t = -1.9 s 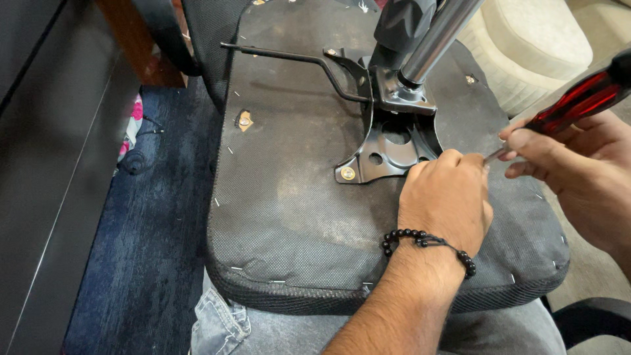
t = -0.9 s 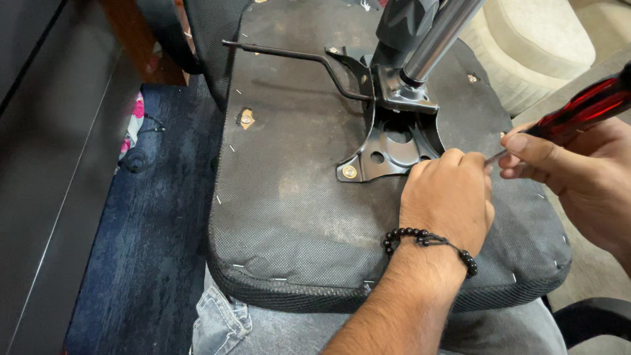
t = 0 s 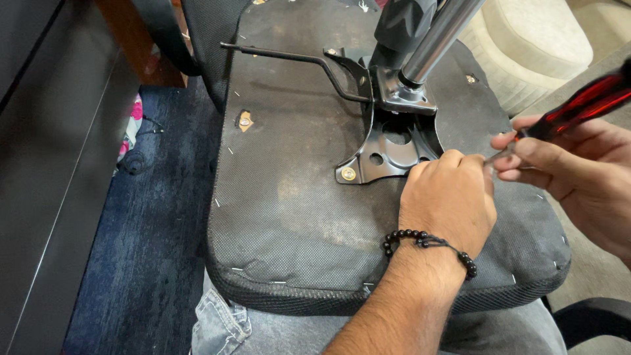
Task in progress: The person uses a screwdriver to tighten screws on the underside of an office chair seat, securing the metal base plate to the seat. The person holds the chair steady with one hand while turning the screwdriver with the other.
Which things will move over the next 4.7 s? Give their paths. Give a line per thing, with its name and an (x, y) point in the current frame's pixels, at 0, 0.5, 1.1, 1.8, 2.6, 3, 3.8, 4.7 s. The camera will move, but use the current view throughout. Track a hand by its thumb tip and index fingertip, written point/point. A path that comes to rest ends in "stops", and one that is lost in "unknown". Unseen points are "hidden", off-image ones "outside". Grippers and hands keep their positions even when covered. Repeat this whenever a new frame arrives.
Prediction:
red and black screwdriver: (562, 118) (562, 122) (565, 130) (609, 165) (459, 188) (470, 194) (472, 205) (476, 229)
left hand: (486, 175)/(480, 173) (481, 183)/(481, 173) (474, 194)/(484, 171) (488, 178)/(501, 155) (405, 175)/(398, 163) (410, 181)/(403, 164) (416, 183)/(411, 172) (425, 172)/(394, 166)
right hand: (533, 144)/(517, 125) (542, 148)/(517, 123) (529, 168)/(515, 133) (576, 151)/(550, 147) (479, 179)/(461, 169) (427, 179)/(461, 165) (511, 194)/(494, 233) (493, 213)/(485, 240)

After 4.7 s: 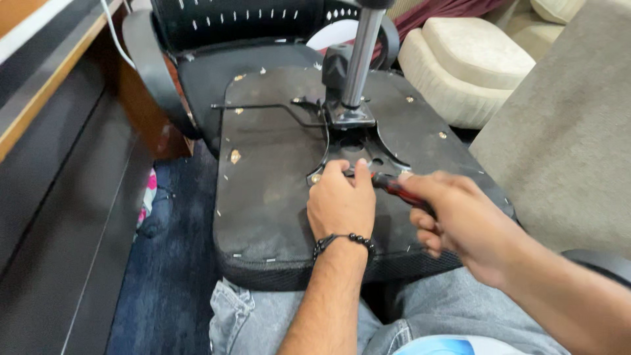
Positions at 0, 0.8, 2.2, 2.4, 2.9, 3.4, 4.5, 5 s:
red and black screwdriver: (396, 188) (381, 197) (390, 204) (382, 192) (391, 204) (375, 188) (390, 185) (389, 204)
left hand: (362, 162)/(346, 165) (356, 164)/(344, 168) (354, 160)/(338, 162) (352, 161)/(343, 175) (352, 163)/(347, 183) (347, 161)/(342, 183) (349, 158)/(345, 182) (344, 161)/(345, 181)
right hand: (402, 175)/(406, 195) (394, 184)/(381, 207) (384, 187)/(382, 206) (384, 174)/(367, 181) (390, 186)/(387, 206) (380, 176)/(373, 181) (399, 175)/(377, 182) (387, 193)/(398, 227)

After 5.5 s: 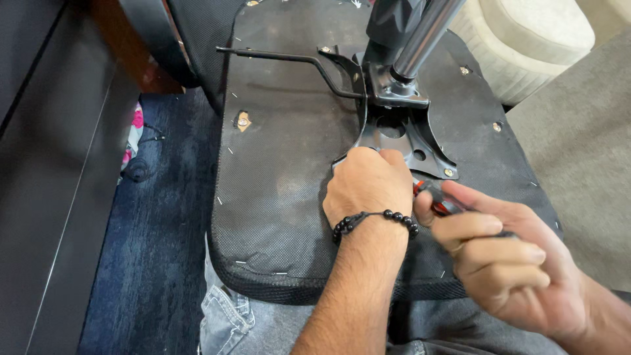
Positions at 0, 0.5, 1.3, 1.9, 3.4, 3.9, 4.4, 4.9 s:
red and black screwdriver: (446, 205) (432, 195) (447, 212) (444, 199) (435, 198) (454, 202) (438, 196) (447, 200)
left hand: (384, 150)/(381, 176) (390, 148)/(382, 171) (394, 149)/(388, 170) (401, 147)/(392, 177) (391, 150)/(385, 174) stops
right hand: (460, 189)/(427, 201) (429, 201)/(446, 222) (445, 188)/(431, 223) (448, 185)/(444, 191) (439, 204)/(458, 235) (468, 184)/(439, 209) (440, 203)/(455, 228) (456, 179)/(448, 216)

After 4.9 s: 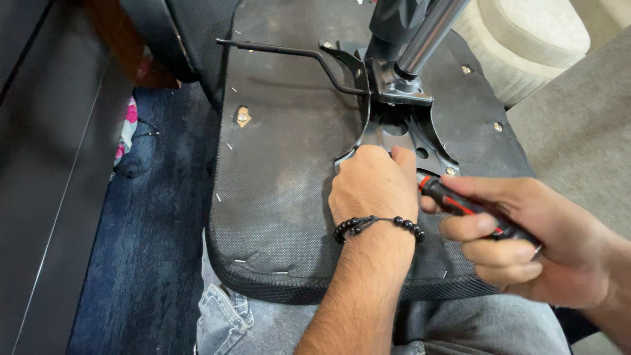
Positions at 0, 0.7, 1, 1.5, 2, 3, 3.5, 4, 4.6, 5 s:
left hand: (398, 148)/(388, 176) (403, 149)/(389, 175) (408, 146)/(388, 177) (390, 142)/(381, 146) (400, 181)/(395, 165) (394, 175)/(394, 158) (398, 171)/(396, 159) (397, 179)/(396, 156) (398, 168)/(398, 155) (401, 169)/(394, 157)
right hand: (460, 179)/(453, 216) (442, 203)/(461, 242) (466, 176)/(453, 190) (447, 194)/(456, 226) (445, 192)/(433, 214) (428, 219)/(446, 221) (463, 180)/(442, 200) (431, 212)/(445, 230) (477, 177)/(439, 201) (452, 208)/(453, 193)

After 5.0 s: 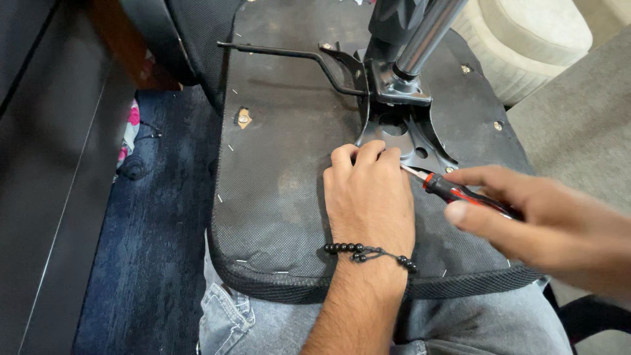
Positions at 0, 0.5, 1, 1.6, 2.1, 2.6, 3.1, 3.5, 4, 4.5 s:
right hand: (454, 208)/(455, 193) (477, 174)/(438, 191) (467, 187)/(458, 215) (476, 177)/(444, 195) (440, 213)/(441, 191) (468, 186)/(432, 205) (468, 176)/(469, 200) (467, 187)/(460, 218) (474, 173)/(446, 201) (480, 183)/(455, 228)

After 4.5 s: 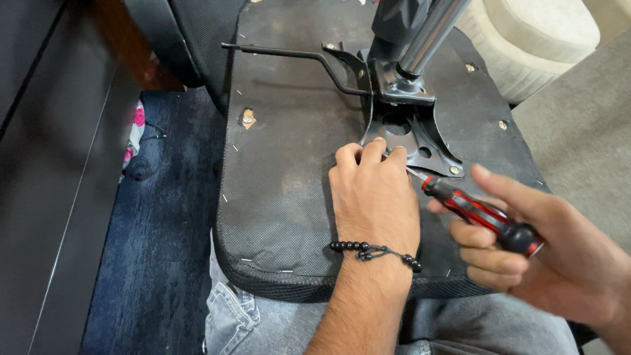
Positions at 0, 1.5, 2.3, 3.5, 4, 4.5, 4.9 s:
red and black screwdriver: (459, 203) (454, 198) (448, 188) (458, 207) (453, 205) (456, 209) (452, 205)
right hand: (481, 183)/(457, 228) (448, 211)/(445, 211) (462, 199)/(462, 200) (462, 177)/(449, 227) (445, 189)/(425, 215) (466, 202)/(456, 216) (452, 223)/(450, 208)

